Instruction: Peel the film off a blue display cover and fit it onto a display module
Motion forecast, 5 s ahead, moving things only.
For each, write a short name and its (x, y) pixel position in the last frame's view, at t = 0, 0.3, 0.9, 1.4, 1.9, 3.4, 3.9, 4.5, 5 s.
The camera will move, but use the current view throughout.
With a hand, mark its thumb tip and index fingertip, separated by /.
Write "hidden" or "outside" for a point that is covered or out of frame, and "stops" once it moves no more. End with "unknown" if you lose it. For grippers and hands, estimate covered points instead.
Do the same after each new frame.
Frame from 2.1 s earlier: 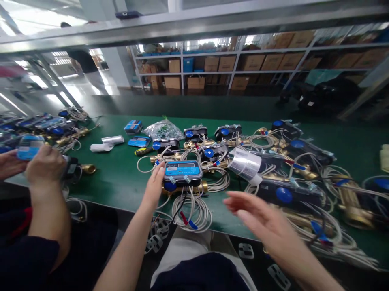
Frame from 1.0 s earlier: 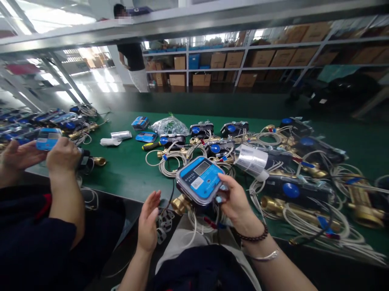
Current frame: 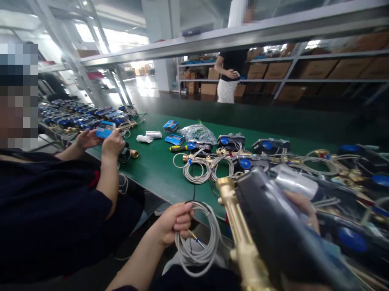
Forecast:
brass meter with blue display and cable: (274, 234) (203, 217) (166, 182) (146, 163) stops
roll of silver labels: (294, 183) (294, 183) (294, 183) (280, 180) (255, 202) hidden hidden (302, 225) (299, 223)
blue display cover: hidden hidden hidden hidden hidden (178, 138) (174, 139) (276, 207) (263, 209)
left hand: (192, 207)/(193, 219) (188, 212)/(195, 200) unknown

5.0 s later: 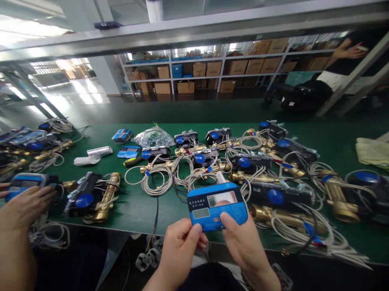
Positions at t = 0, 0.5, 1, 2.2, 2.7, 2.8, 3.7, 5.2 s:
roll of silver labels: (244, 207) (242, 205) (241, 203) (231, 207) (230, 201) (230, 200) hidden hidden
blue display cover: (217, 206) (211, 219) (218, 214) (205, 208) (230, 207) (214, 216) (223, 214) (219, 220)
left hand: (199, 224)/(203, 244) (215, 236)/(201, 241) (209, 236)/(210, 241) (192, 232)/(198, 240) (132, 251)/(139, 242) (141, 241)/(145, 232) (190, 229)/(180, 197) (190, 229)/(187, 207)

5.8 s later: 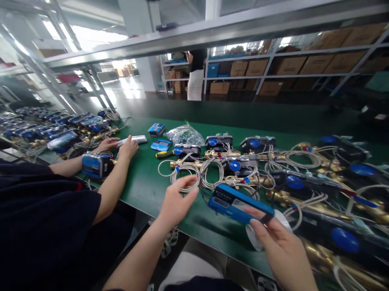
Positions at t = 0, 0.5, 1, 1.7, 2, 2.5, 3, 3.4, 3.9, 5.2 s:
brass meter with display module and cable: (187, 152) (186, 155) (179, 204) (180, 210) stops
roll of silver labels: (267, 230) (255, 234) (271, 229) (284, 228) (269, 230) stops
blue display cover: (241, 206) (255, 199) (243, 204) (224, 203) (194, 219) (189, 217) (186, 215) (183, 213) stops
left hand: (194, 186)/(195, 177) (177, 159)/(178, 149) (179, 224)/(180, 218) (169, 221)/(163, 200) (182, 243)/(158, 196) (184, 247)/(158, 197) (182, 246)/(161, 200) (179, 240)/(165, 202) (177, 234)/(163, 201) (174, 224)/(164, 199)
right hand: (252, 219)/(246, 211) (261, 214)/(252, 210) (248, 208)/(244, 204) (234, 199)/(243, 191) (208, 208)/(212, 199) (201, 206)/(207, 197) (200, 207)/(204, 197) (199, 206)/(200, 195) (200, 205)/(195, 202) (195, 211)/(195, 193)

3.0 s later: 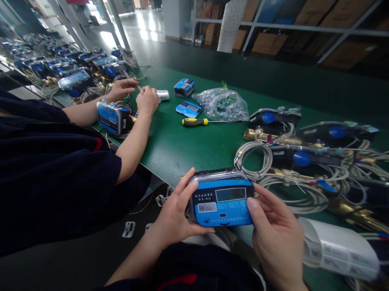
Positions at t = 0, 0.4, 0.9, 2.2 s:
blue display cover: (224, 204) (221, 201) (216, 199) (216, 196)
left hand: (213, 232)/(197, 181) (207, 222)/(200, 182) (205, 217)/(198, 181) (204, 206)/(198, 178)
right hand: (246, 199)/(249, 187) (248, 199)/(248, 185) (248, 198)/(238, 191) (236, 201)/(232, 177)

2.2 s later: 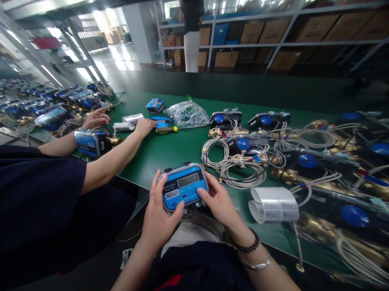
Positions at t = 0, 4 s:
left hand: (177, 199)/(165, 176) (158, 199)/(155, 193)

